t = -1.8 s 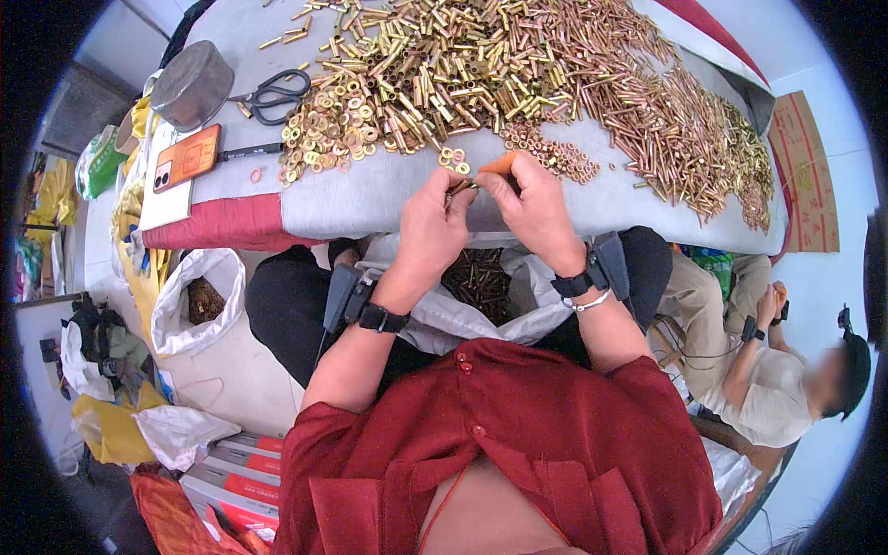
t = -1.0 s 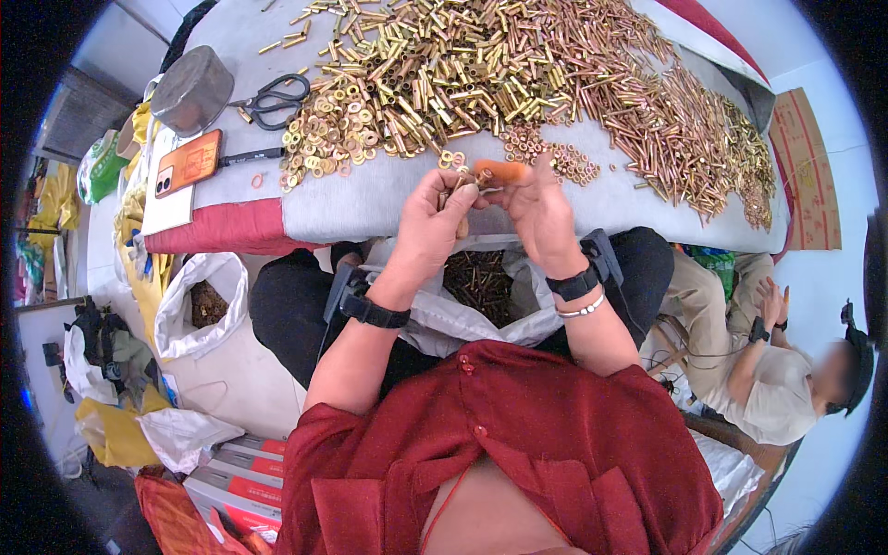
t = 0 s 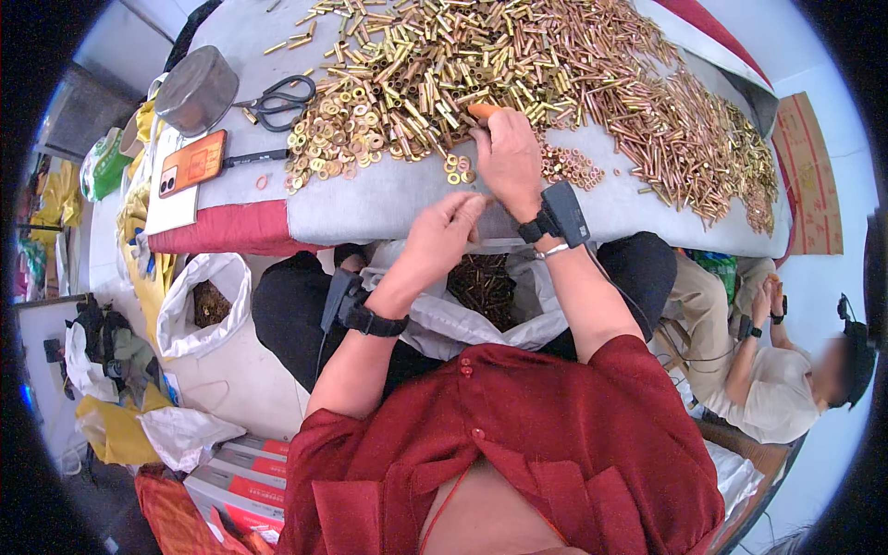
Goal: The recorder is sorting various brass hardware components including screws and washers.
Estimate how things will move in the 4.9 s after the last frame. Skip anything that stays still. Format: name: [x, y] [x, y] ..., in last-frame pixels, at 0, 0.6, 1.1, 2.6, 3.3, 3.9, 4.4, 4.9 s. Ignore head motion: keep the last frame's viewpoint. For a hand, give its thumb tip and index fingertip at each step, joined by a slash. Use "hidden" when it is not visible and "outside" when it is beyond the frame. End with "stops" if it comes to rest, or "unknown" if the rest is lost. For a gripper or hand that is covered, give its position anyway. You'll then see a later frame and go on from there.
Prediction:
brass anchor bolt: hidden [473, 205] [442, 175] [481, 191] [483, 192] [484, 193] [487, 195] hidden
left hand: [485, 205]/[485, 208] [477, 212]/[475, 206] [435, 176]/[441, 184] [488, 190]/[484, 196] [508, 197]/[497, 192] [476, 190]/[475, 191] [473, 190]/[475, 196] [451, 191]/[471, 195]
right hand: [477, 131]/[476, 111] [509, 205]/[499, 190] [473, 181]/[483, 172] [535, 173]/[542, 165] [532, 190]/[523, 174] [553, 166]/[508, 192] [546, 159]/[491, 177] [478, 145]/[473, 128]

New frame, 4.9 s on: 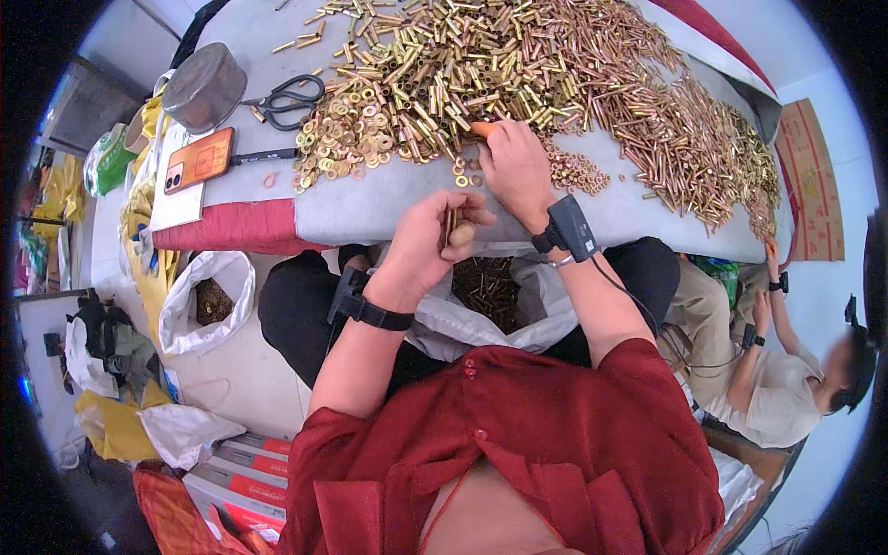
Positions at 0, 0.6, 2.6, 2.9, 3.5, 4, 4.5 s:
left hand: [459, 194]/[478, 198] [450, 190]/[467, 187] [487, 211]/[485, 212] [482, 198]/[481, 199] [486, 204]/[482, 204] stops
right hand: [486, 148]/[481, 131] [493, 170]/[490, 156] [502, 208]/[502, 203] [524, 202]/[532, 189] [514, 193]/[522, 190] [508, 200]/[502, 189] [508, 207]/[500, 193]

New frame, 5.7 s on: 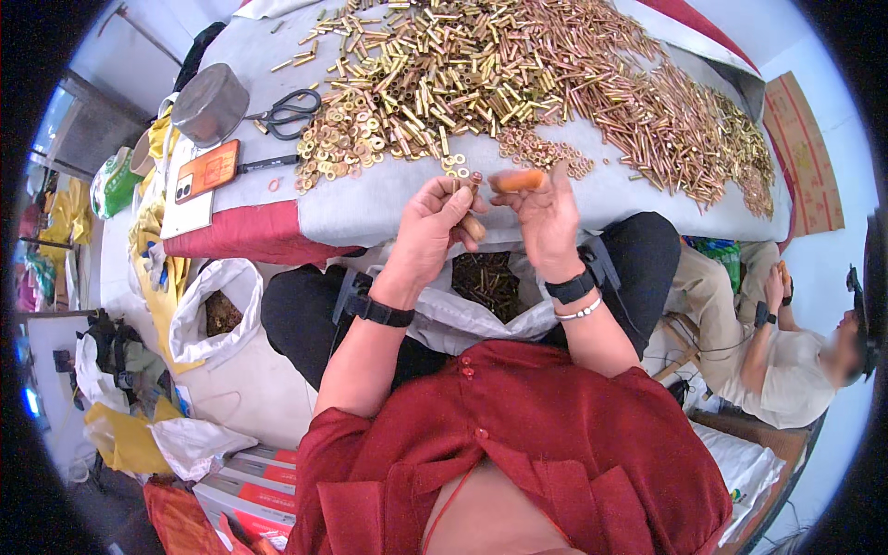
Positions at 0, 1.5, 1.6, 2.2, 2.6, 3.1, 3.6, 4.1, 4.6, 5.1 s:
left hand: [465, 188]/[471, 189] [472, 204]/[477, 204] [472, 201]/[477, 201] [456, 194]/[456, 196] [464, 198]/[466, 200] [462, 192]/[461, 192] [470, 196]/[468, 194] [469, 192]/[469, 190] [466, 190]/[470, 190] [490, 283]/[484, 279]
right hand: [555, 166]/[489, 166] [490, 182]/[483, 170] [490, 182]/[482, 174] [474, 179]/[480, 177] [480, 201]/[484, 190] [498, 157]/[506, 154] [490, 179]/[487, 165] [497, 160]/[490, 170] [537, 146]/[477, 170] [368, 182]/[360, 155]

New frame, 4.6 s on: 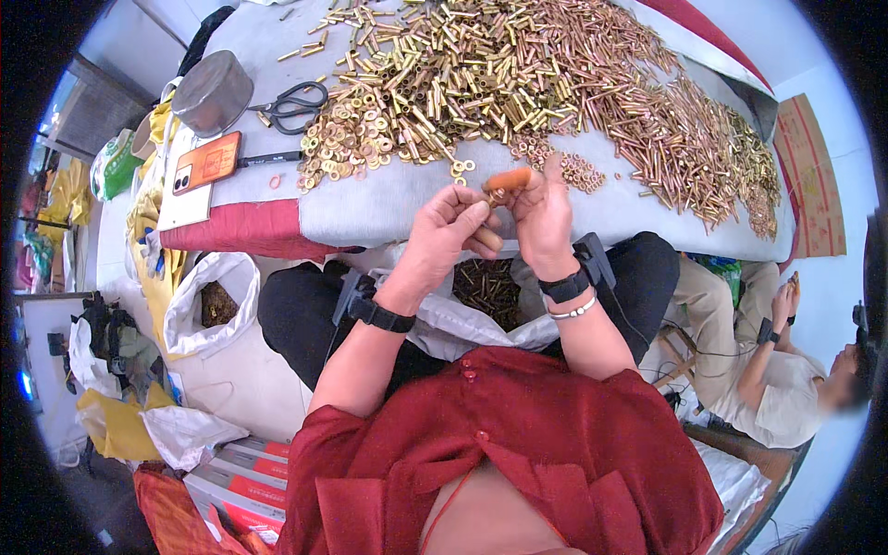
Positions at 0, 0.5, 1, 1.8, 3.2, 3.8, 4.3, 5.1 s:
left hand: [475, 199]/[478, 199] [491, 292]/[486, 287] [462, 277]/[459, 276] [452, 294]/[451, 287] [501, 266]/[493, 259] [485, 165]/[478, 167] [489, 180]/[490, 170] [526, 181]/[512, 173]
right hand: [551, 159]/[487, 179] [374, 184]/[367, 155] [386, 193]/[383, 181] [444, 198]/[445, 161] [647, 177]/[654, 169] [620, 122]/[626, 106] [609, 109]/[613, 105] [621, 108]/[624, 101]

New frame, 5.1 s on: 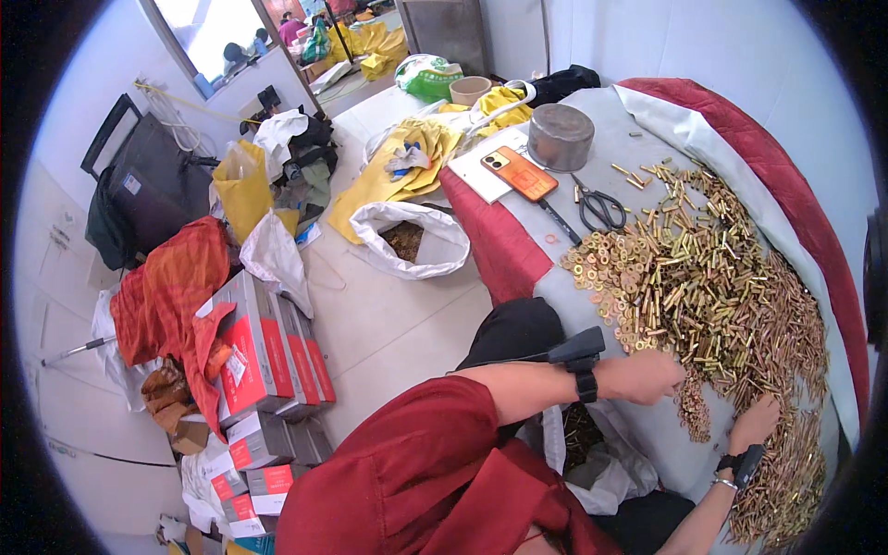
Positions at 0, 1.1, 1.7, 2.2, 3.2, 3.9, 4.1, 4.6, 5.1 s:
left hand: [669, 396]/[666, 383] [702, 380]/[688, 410] [678, 387]/[675, 407] [677, 385]/[669, 401] [672, 395]/[670, 409] [675, 383]/[670, 399] [675, 387]/[668, 399] [676, 386]/[672, 399] [678, 388]/[681, 396]
right hand: [759, 404]/[765, 400] [710, 409]/[715, 394] [718, 402]/[703, 378] [729, 419]/[734, 418] [738, 440]/[743, 431] [726, 429]/[731, 424] [724, 428]/[730, 422] [711, 437]/[719, 431] [696, 413]/[703, 412]

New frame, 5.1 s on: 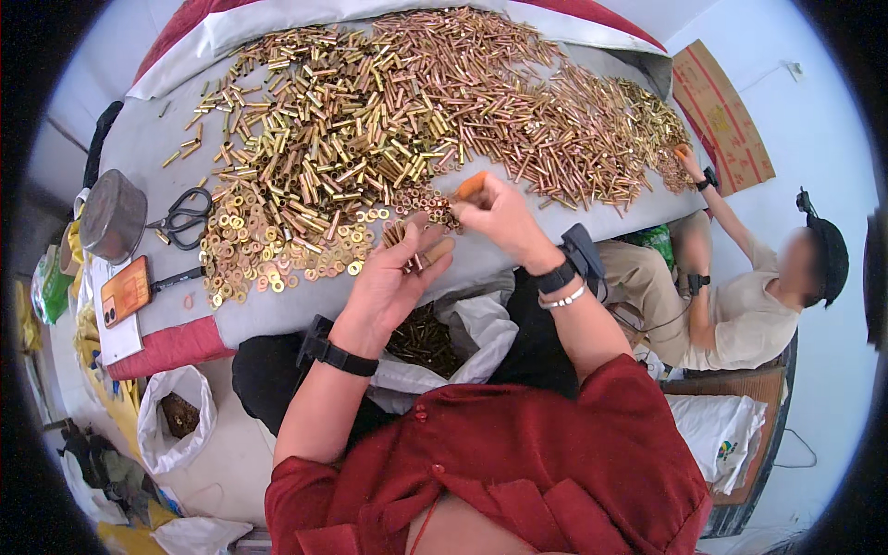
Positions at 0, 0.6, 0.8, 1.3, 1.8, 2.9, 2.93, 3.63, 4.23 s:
bunch of copper-colored screws: [404, 246] [405, 249] [404, 246] [402, 249] [402, 247] [433, 260] [433, 260] [424, 244] [404, 239]
left hand: [414, 225]/[428, 220] [413, 230]/[427, 230] [412, 228]/[423, 228] [411, 232]/[421, 229] [412, 230]/[423, 226] [422, 227]/[449, 250] [423, 227]/[449, 250] [432, 236]/[446, 227] [414, 228]/[423, 215]
right hand: [459, 207]/[464, 196] [471, 178]/[471, 167] [474, 155]/[488, 144] [465, 154]/[481, 151] [482, 152]/[488, 148] [439, 263]/[441, 227] [440, 263]/[441, 225] [475, 150]/[492, 143] [482, 165]/[492, 158]

